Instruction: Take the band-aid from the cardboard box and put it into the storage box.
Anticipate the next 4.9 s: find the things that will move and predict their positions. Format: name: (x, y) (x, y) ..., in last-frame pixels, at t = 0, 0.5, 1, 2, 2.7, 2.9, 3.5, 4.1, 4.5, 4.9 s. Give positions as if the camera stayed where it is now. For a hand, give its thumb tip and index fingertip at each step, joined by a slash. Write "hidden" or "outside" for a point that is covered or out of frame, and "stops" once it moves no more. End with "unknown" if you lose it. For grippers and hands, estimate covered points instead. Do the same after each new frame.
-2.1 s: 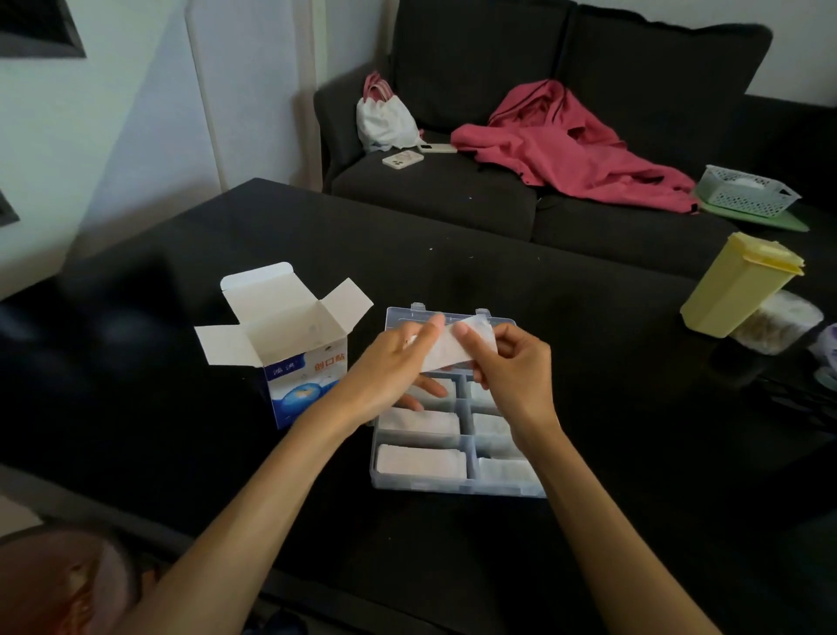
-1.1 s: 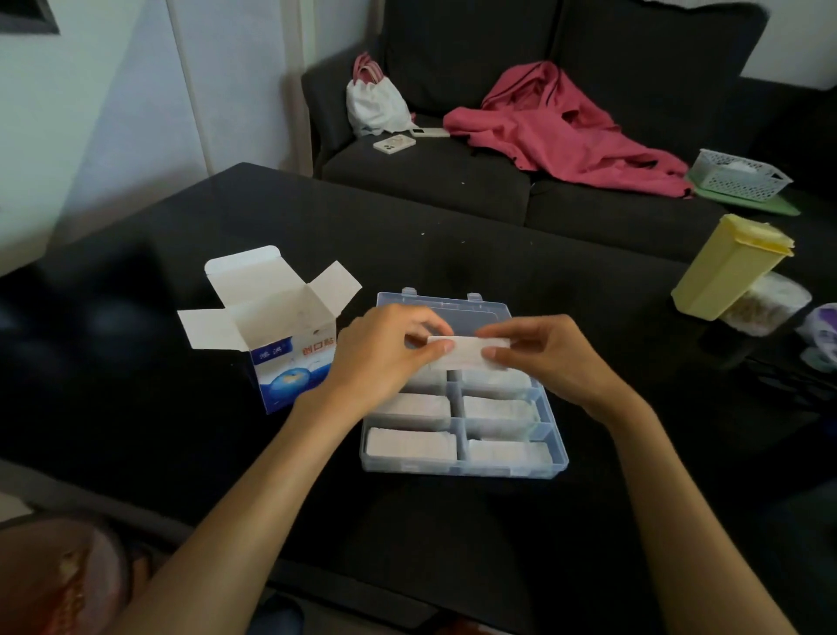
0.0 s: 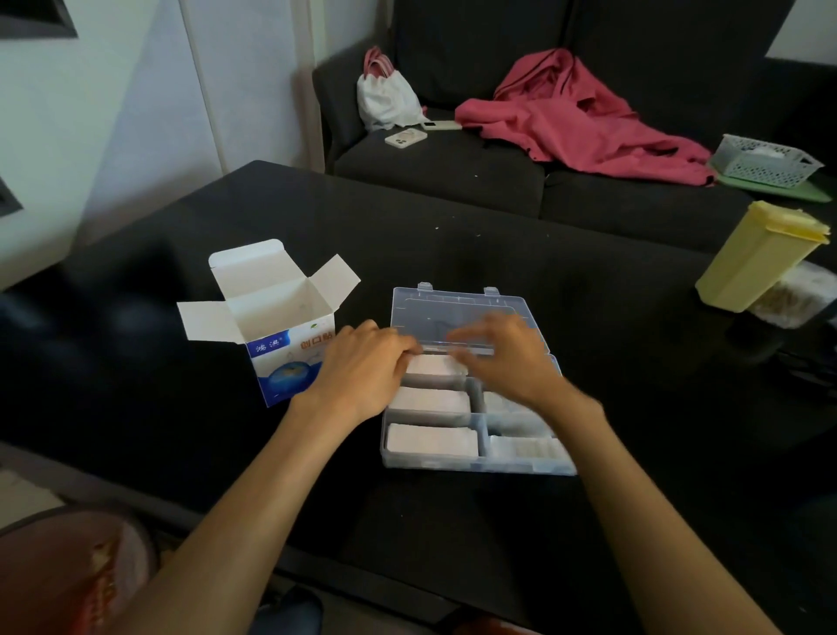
blue and white cardboard box: (284, 329) (284, 329) (284, 329) (284, 329) (284, 329) (284, 329) (288, 325) (289, 337) (303, 334) (301, 336)
left hand: (414, 348)/(427, 335) (412, 347)/(426, 331) (411, 346)/(420, 337) (386, 385)/(399, 364) (403, 339)/(399, 321) (273, 238)/(268, 237) (249, 301)/(252, 287) (258, 332)/(257, 319) (268, 329)/(269, 313) (262, 328)/(263, 312)
right hand: (448, 342)/(444, 332) (467, 340)/(480, 332) (470, 336)/(482, 338) (456, 348)/(465, 349) (456, 316)/(464, 317) (390, 306)/(384, 258) (359, 371)/(316, 367) (300, 375)/(295, 374) (285, 369)/(284, 358) (307, 399)/(277, 368)

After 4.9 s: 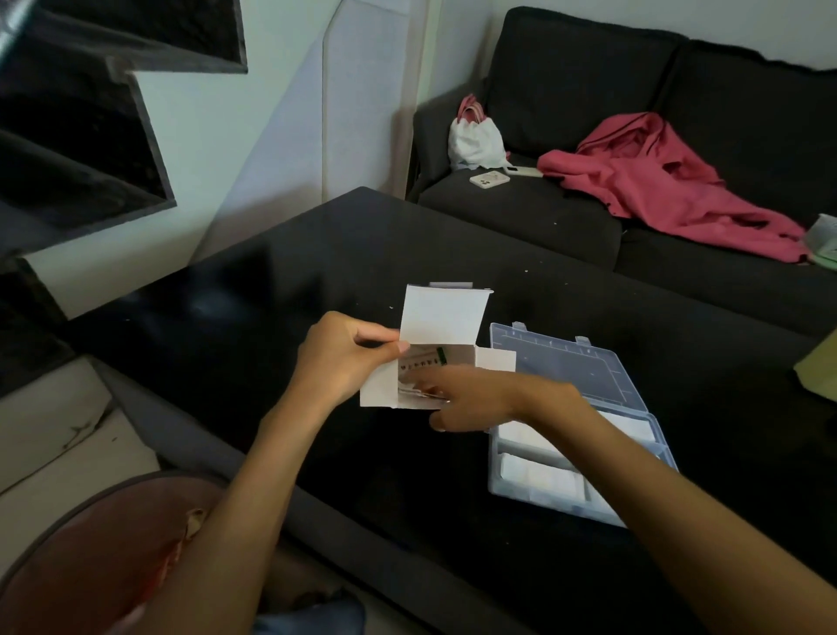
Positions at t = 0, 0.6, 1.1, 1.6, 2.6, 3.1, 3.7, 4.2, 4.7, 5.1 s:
white and green wrapped band-aids: (422, 368) (429, 379) (470, 327) (583, 378) (649, 437) (657, 486) (644, 503) stops
left hand: (407, 346)/(406, 331) (408, 339)/(410, 327) (388, 309)/(379, 305) (564, 326)/(563, 389) (641, 416)/(623, 415) (624, 477)/(645, 451) (616, 479)/(619, 470) (624, 478)/(619, 465) (592, 378)/(586, 370) (386, 347)/(366, 316)
right hand: (430, 416)/(399, 382) (435, 391)/(426, 381) (460, 334)/(460, 323) (591, 384)/(584, 362) (647, 437)/(642, 420) (655, 486)/(645, 470) (647, 490)/(635, 481) (662, 490)/(648, 477) (645, 427)/(638, 410) (478, 386)/(456, 334)

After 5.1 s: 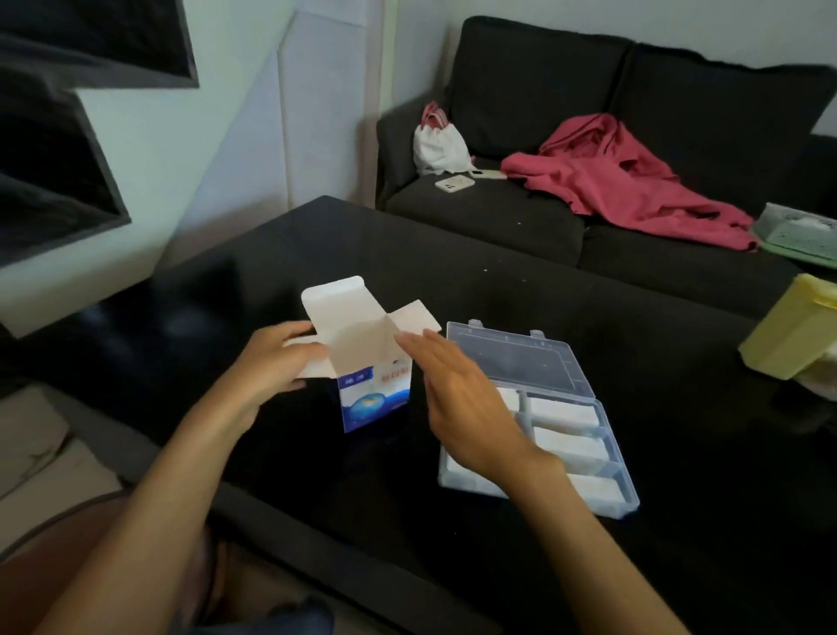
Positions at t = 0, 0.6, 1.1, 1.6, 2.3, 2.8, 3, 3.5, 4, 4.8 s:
blue and white cardboard box: (366, 359) (380, 379) (399, 380) (401, 381) (398, 369) (391, 368) (380, 364) stops
white and green wrapped band-aid: hidden hidden hidden hidden hidden (380, 367) (412, 319) (517, 363) (568, 413) (581, 486)
white and green wrapped band-aid: hidden hidden hidden hidden hidden (411, 362) (429, 336) (527, 374) (644, 415) (629, 437)
left hand: (330, 349)/(313, 320) (360, 365)/(370, 371) (374, 370)/(379, 366) (376, 370)/(378, 363) (369, 349)/(375, 347) (362, 338)/(368, 344) (349, 323)/(349, 337) (436, 297)/(449, 364) (542, 417)/(544, 401) (571, 466)/(571, 447)
right hand: (418, 381)/(395, 332) (391, 394)/(363, 377) (373, 416)/(368, 376) (382, 419)/(379, 411) (384, 436)/(365, 416) (390, 367)/(380, 372) (419, 319)/(407, 329) (499, 365)/(486, 345) (633, 405)/(625, 366) (628, 417)/(617, 441)

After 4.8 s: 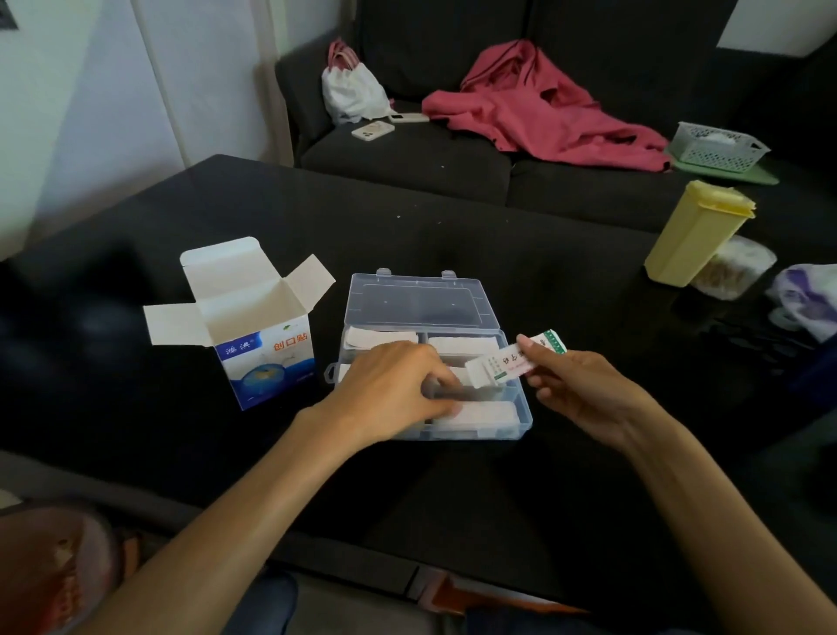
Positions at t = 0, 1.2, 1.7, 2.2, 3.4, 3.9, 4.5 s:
blue and white cardboard box: (256, 331) (256, 331) (256, 331) (263, 329) (274, 328) (279, 327) (252, 310)
white and green wrapped band-aid: (515, 360) (478, 409) (474, 414) stops
left hand: (464, 397)/(467, 379) (465, 384)/(466, 375) (443, 363)/(445, 351) (211, 305)/(213, 309) (236, 319)/(241, 305) (240, 320)/(248, 307) (212, 278)/(214, 271)
right hand: (514, 340)/(510, 366) (509, 394)/(483, 401) (493, 349)/(488, 341) (303, 357)/(271, 313) (263, 375)/(261, 326) (273, 368)/(280, 342) (271, 320)/(273, 309)

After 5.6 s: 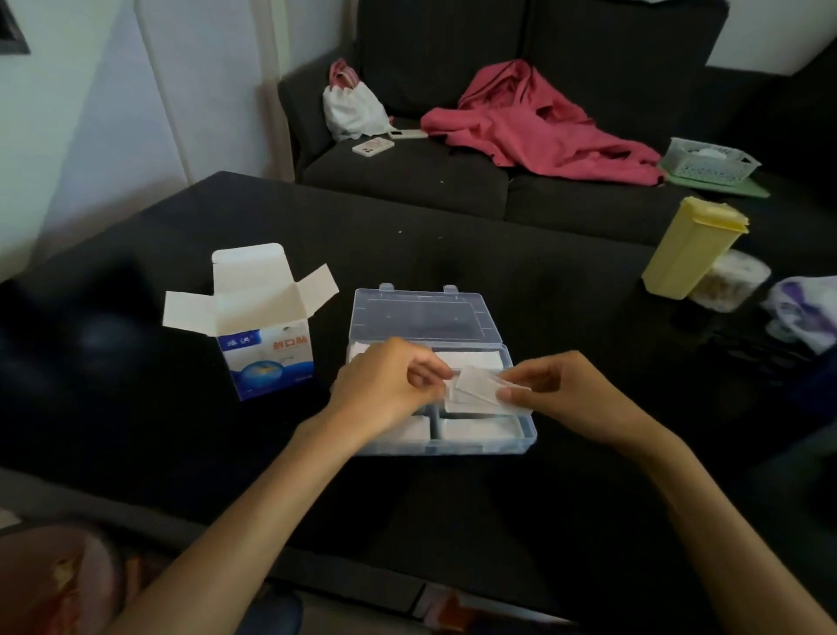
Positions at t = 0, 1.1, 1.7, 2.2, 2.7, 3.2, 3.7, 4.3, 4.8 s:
blue and white cardboard box: (263, 327) (263, 327) (235, 333) (230, 335) (250, 335) (252, 334) (257, 339) (251, 318) (259, 314)
white wrapped band-aids: (485, 390) (486, 429) stops
white and green wrapped band-aids: hidden hidden hidden hidden hidden hidden (220, 369) (259, 295) (305, 307)
left hand: (452, 388)/(458, 370) (462, 412)/(467, 390) (185, 298)/(199, 309) (187, 330)/(192, 318) (208, 332)/(217, 318) (212, 332)/(220, 318) (220, 329)/(225, 316) (217, 280)/(213, 284) (268, 261)/(285, 312)
right hand: (495, 389)/(485, 380) (484, 382)/(477, 372) (288, 348)/(246, 329) (266, 381)/(237, 372) (261, 381)/(261, 357) (249, 382)/(256, 372) (237, 399)/(240, 387) (273, 307)/(282, 296) (343, 307)/(337, 295)

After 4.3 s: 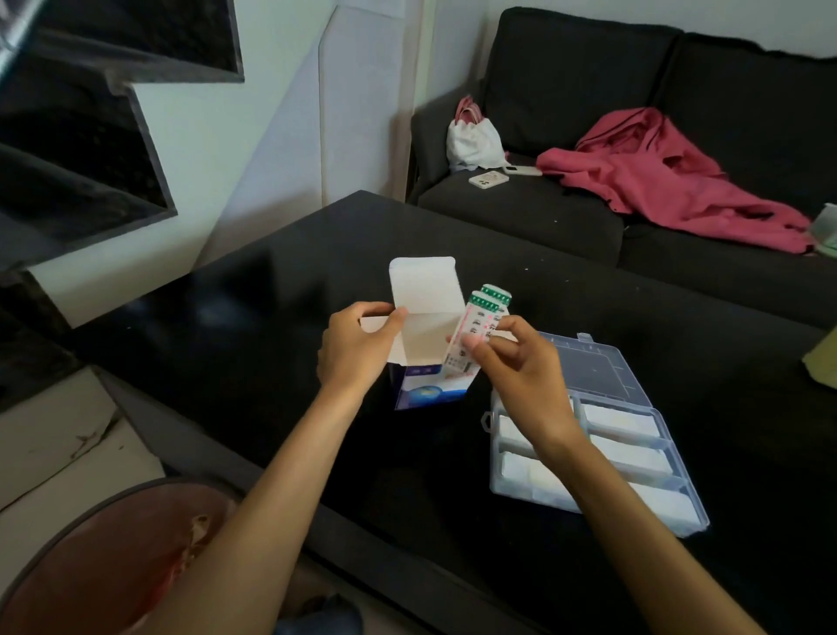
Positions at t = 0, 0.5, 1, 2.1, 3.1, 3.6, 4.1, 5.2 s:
blue and white cardboard box: (429, 342) (438, 340) (438, 340) (438, 340) (427, 350) (441, 363) (435, 355) (410, 344)
white and green wrapped band-aids: (476, 330) (523, 349) (627, 407) (651, 501) stops
left hand: (403, 301)/(392, 303) (488, 299)/(484, 347) (584, 413)/(584, 389) (626, 481)/(623, 460) (405, 327)/(398, 324) (417, 341)/(413, 338) (411, 332)/(405, 329) (388, 316)/(382, 319)
right hand: (466, 338)/(473, 328) (533, 350)/(531, 338) (684, 393)/(682, 338) (659, 496)/(648, 478) (456, 428)/(427, 377) (425, 403)/(411, 377) (407, 391)/(414, 349) (486, 400)/(480, 383)

